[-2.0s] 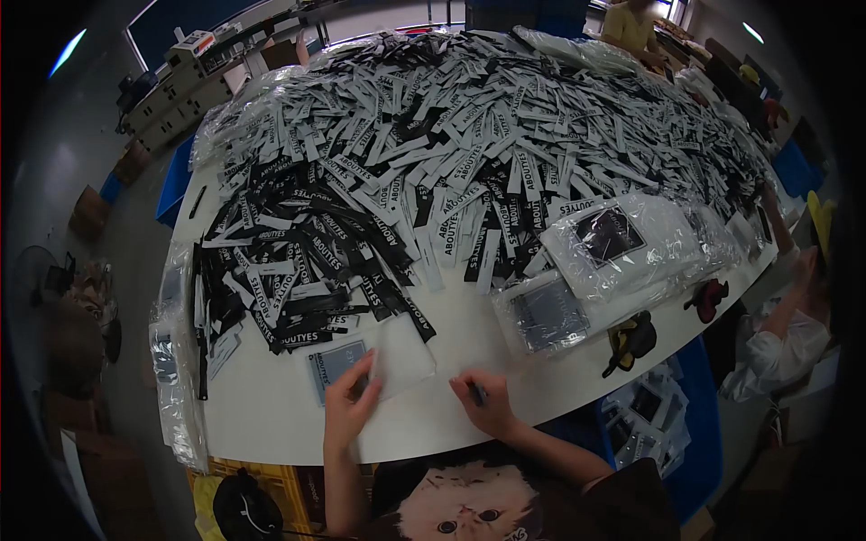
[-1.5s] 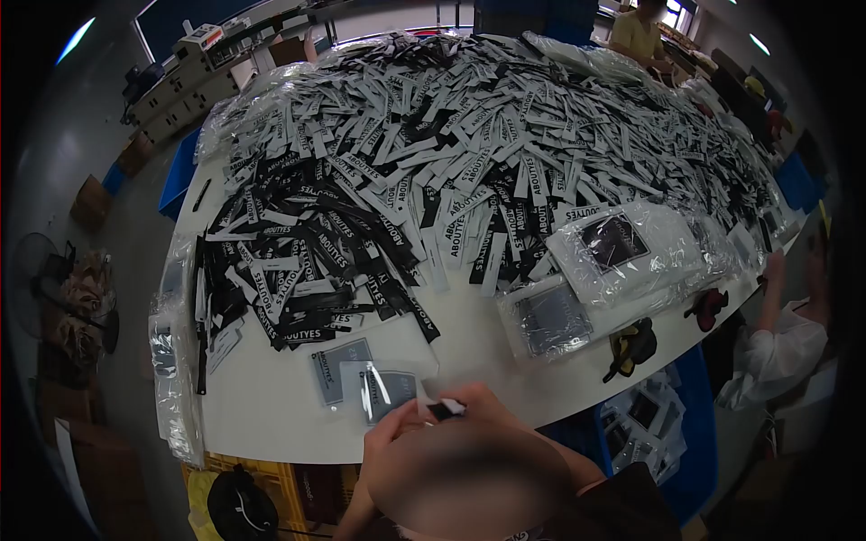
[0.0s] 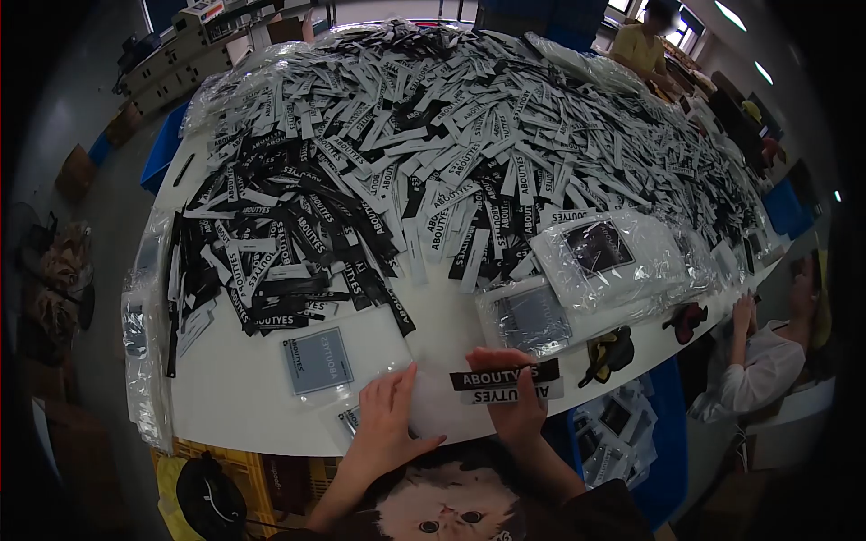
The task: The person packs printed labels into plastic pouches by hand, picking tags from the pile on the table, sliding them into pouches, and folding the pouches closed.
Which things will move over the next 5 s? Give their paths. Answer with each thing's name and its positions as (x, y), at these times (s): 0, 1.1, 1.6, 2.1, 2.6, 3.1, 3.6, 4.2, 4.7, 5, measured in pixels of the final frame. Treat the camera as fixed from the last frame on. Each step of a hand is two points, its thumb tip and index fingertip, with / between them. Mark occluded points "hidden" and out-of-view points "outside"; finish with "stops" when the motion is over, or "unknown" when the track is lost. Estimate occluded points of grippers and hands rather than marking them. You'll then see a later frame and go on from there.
frosted pouch with gray panel: (395, 408) (375, 440) (420, 413) (415, 425) (415, 427) (425, 429) (591, 418) hidden hidden hidden
pair of black and white labels: (506, 383) hidden (417, 425) (425, 442) (426, 436) (430, 442) (592, 422) hidden hidden hidden
left hand: (437, 436)/(412, 367) (422, 426)/(415, 426) (387, 393)/(393, 401) (421, 429)/(417, 403) (405, 421)/(409, 410) (404, 409)/(415, 410) (379, 390)/(378, 382) (363, 367)/(365, 366) stops
right hand: (530, 370)/(496, 355) (420, 440)/(417, 435) (449, 419)/(449, 417) (442, 403)/(469, 411) (445, 391)/(457, 395) (441, 411)/(440, 413) (594, 429)/(591, 418) (543, 513)/(546, 503) (543, 522)/(545, 514) (557, 529)/(554, 524)

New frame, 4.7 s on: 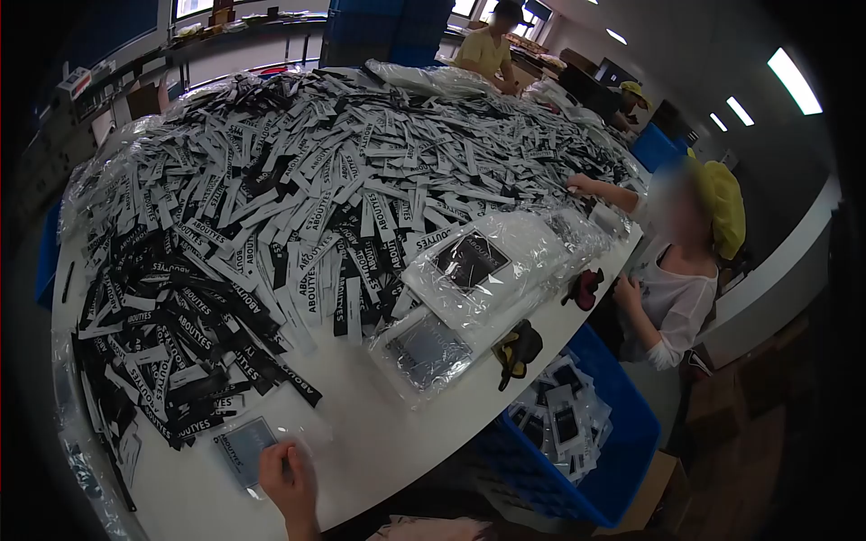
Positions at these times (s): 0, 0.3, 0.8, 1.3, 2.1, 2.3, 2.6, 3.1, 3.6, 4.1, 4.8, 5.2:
black smartphone: hidden hidden (582, 372) (558, 332) stops
frosted pouch with gray panel: (269, 438) (269, 438) (269, 438) (269, 438) (269, 438) (269, 438) (269, 438) (269, 438) (288, 443) (286, 448) (335, 462) (327, 461)
pair of black and white labels: hidden hidden hidden hidden hidden hidden hidden hidden (307, 301) (317, 280) (384, 456) (368, 474)
left hand: (290, 451)/(291, 450) (292, 451)/(291, 450) (293, 448)/(296, 450) (317, 437)/(314, 439) (371, 459)/(369, 456) (358, 484)/(356, 477) (339, 526)/(338, 514) (320, 467)/(293, 443) (354, 463)/(326, 439) (348, 463)/(323, 440) (371, 479)/(357, 460) (357, 481)/(341, 464)
right hand: (536, 511)/(533, 503) (552, 509)/(547, 506) (586, 382)/(563, 369) (579, 327)/(565, 330) (468, 416)/(461, 402) (417, 430)/(413, 419) (297, 377)/(302, 363) (299, 324)/(305, 307) (329, 303)/(331, 285) (342, 296)/(340, 275) (376, 463)/(379, 458) (366, 494)/(362, 481)

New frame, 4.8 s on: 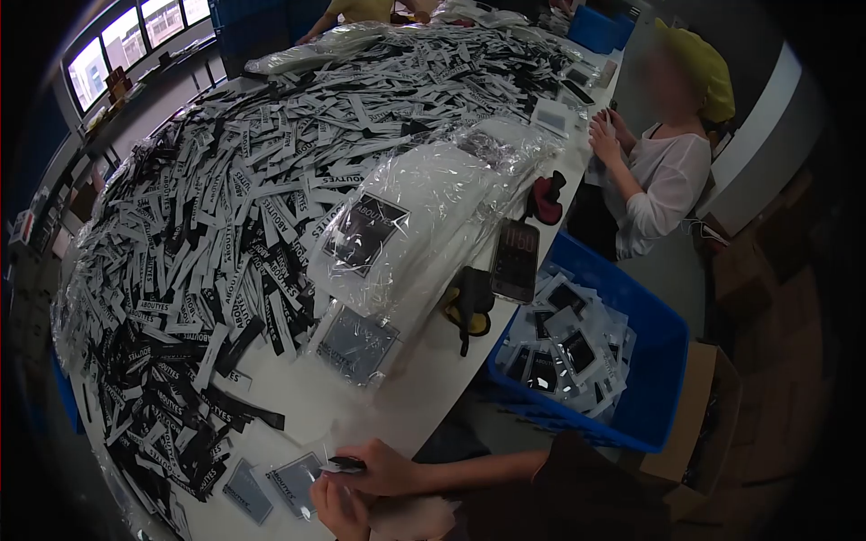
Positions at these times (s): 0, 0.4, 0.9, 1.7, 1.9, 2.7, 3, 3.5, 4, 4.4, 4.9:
frosted pouch with gray panel: (306, 480) (297, 481) (282, 513) (305, 493) (285, 504) (319, 513) (328, 514) (313, 504) (446, 425) hidden hidden
pair of black and white labels: (344, 465) (327, 489) (313, 521) (328, 423) (305, 454) (334, 509) (344, 512) (330, 514) (462, 414) hidden hidden
left hand: (345, 488)/(326, 472) (332, 493)/(315, 479) (333, 491)/(284, 472) (351, 492)/(279, 465) (348, 492)/(263, 472) (302, 506)/(309, 511) (315, 498)/(317, 505) (301, 490)/(298, 482) (310, 479)/(292, 465) (302, 475)/(268, 459) (300, 477)/(264, 463)
right hand: (335, 476)/(342, 467) (326, 509)/(324, 496) (319, 510)/(291, 496) (328, 419)/(304, 410) (293, 456)/(280, 452) (349, 488)/(336, 492) (351, 499)/(350, 495) (322, 491)/(326, 487) (462, 418)/(453, 405) (240, 411)/(238, 400) (205, 376)/(188, 369)

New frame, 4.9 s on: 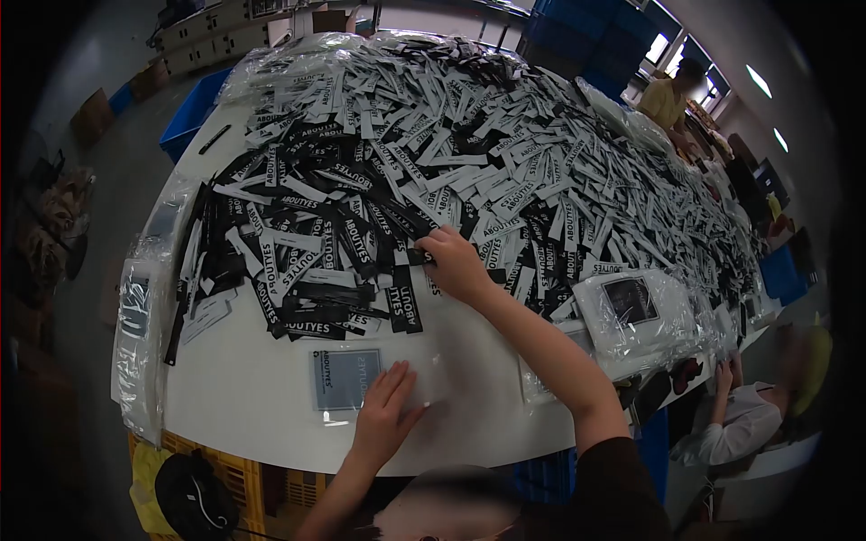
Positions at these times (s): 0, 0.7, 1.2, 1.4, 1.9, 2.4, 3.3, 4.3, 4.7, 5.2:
frosted pouch with gray panel: (376, 377) (389, 395) (388, 407) (368, 435) (398, 437) (403, 432) (429, 446) hidden hidden hidden
pair of black and white labels: (424, 253) (511, 433) (469, 430) (432, 457) (493, 437) (489, 416) (431, 462) hidden hidden hidden
frosted pouch with gray panel: hidden (381, 373) (381, 373) (381, 373) (381, 373) (381, 373) (381, 373) (381, 373) (379, 378) (394, 430)
pair of black and white labels: hidden (474, 288) (474, 288) (474, 288) (474, 288) (474, 288) (474, 288) (465, 286) (453, 282) (501, 434)
left hand: (422, 410)/(412, 375) (422, 434)/(425, 403) (426, 445)/(422, 433) (428, 449)/(422, 434) (465, 479)/(456, 432) (469, 457)/(429, 390) (424, 432)/(417, 433) (421, 405)/(413, 375) (410, 386)/(403, 382) (412, 425)/(408, 431)
right hand: (426, 263)/(420, 244) (485, 420)/(479, 429) (436, 457)/(434, 442) (429, 454)/(415, 422) (465, 452)/(462, 434) (470, 415)/(459, 407) (477, 423)/(464, 426) (507, 297)/(491, 279) (456, 290)/(454, 277) (488, 424)/(482, 424)

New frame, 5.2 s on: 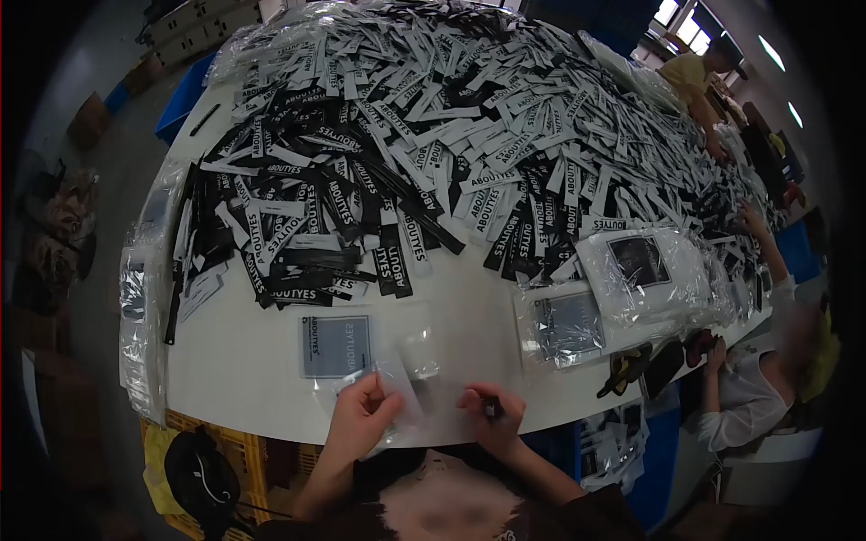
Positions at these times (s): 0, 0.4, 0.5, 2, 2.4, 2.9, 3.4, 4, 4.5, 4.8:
frosted pouch with gray panel: (376, 400) (384, 403) (386, 389) (411, 426) (416, 445) (437, 432) (608, 438) hidden hidden hidden
pair of black and white labels: (490, 407) (461, 391) (471, 381) (455, 403) (430, 441) (444, 448) (614, 440) hidden hidden hidden
pair of black and white labels: hidden hidden hidden hidden hidden hidden hidden (424, 212) (499, 224) (514, 349)
black ABOUTYES label: hidden hidden hidden hidden hidden hidden hidden (414, 207) (447, 267) (447, 267)
left hand: (396, 395)/(392, 401) (438, 416)/(422, 416) (430, 412)/(416, 411) (414, 408)/(408, 403) (425, 421)/(423, 417) (447, 418)/(446, 414) (438, 399)/(438, 375) (412, 385)/(398, 344) (412, 384)/(399, 344) (403, 387)/(397, 346)
right hand: (478, 395)/(473, 395) (441, 404)/(437, 387) (441, 413)/(431, 390) (475, 394)/(468, 374) (462, 429)/(453, 424) (457, 424)/(456, 423) (602, 446)/(606, 418) (418, 244)/(431, 231) (490, 230)/(497, 226) (492, 333)/(491, 328)

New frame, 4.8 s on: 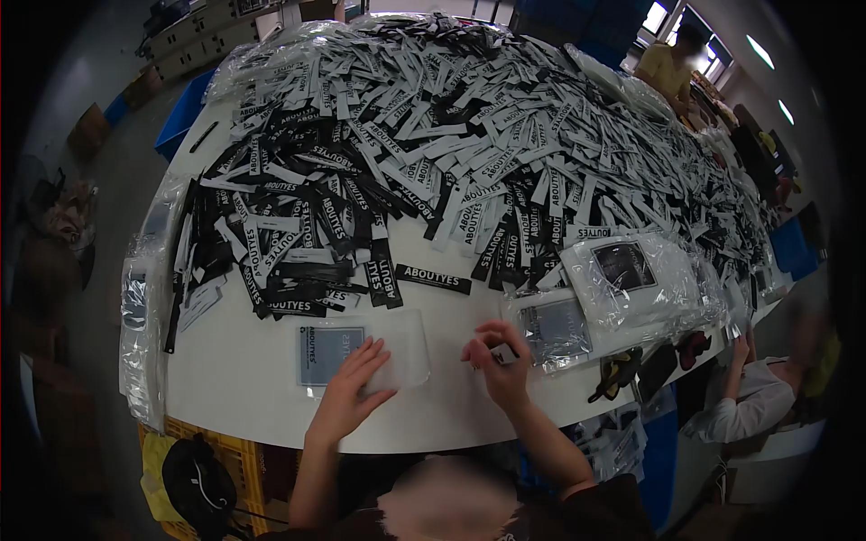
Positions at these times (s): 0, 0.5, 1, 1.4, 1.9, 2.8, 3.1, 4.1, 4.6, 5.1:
frosted pouch with gray panel: (361, 353) (382, 373) (359, 396) (369, 404) (402, 423) (401, 422) (413, 432) (425, 424) (539, 430) hidden
pair of black and white labels: (499, 354) (495, 395) (429, 420) (437, 432) (489, 395) (477, 403) (459, 404) (426, 443) (537, 440) hidden
left hand: (394, 393)/(388, 354) (411, 414)/(417, 382) (389, 428)/(386, 418) (407, 435)/(393, 420) (443, 447)/(414, 392) (447, 443)/(413, 384) (397, 412)/(398, 410) (414, 406)/(419, 403) (431, 403)/(435, 371) (402, 386)/(387, 352)
right hand: (478, 338)/(476, 334) (463, 385)/(461, 394) (400, 439)/(396, 416) (429, 419)/(418, 388) (456, 408)/(455, 390) (453, 403)/(429, 386) (481, 381)/(479, 365) (434, 416)/(430, 412) (554, 425)/(552, 405) (426, 286)/(421, 261)

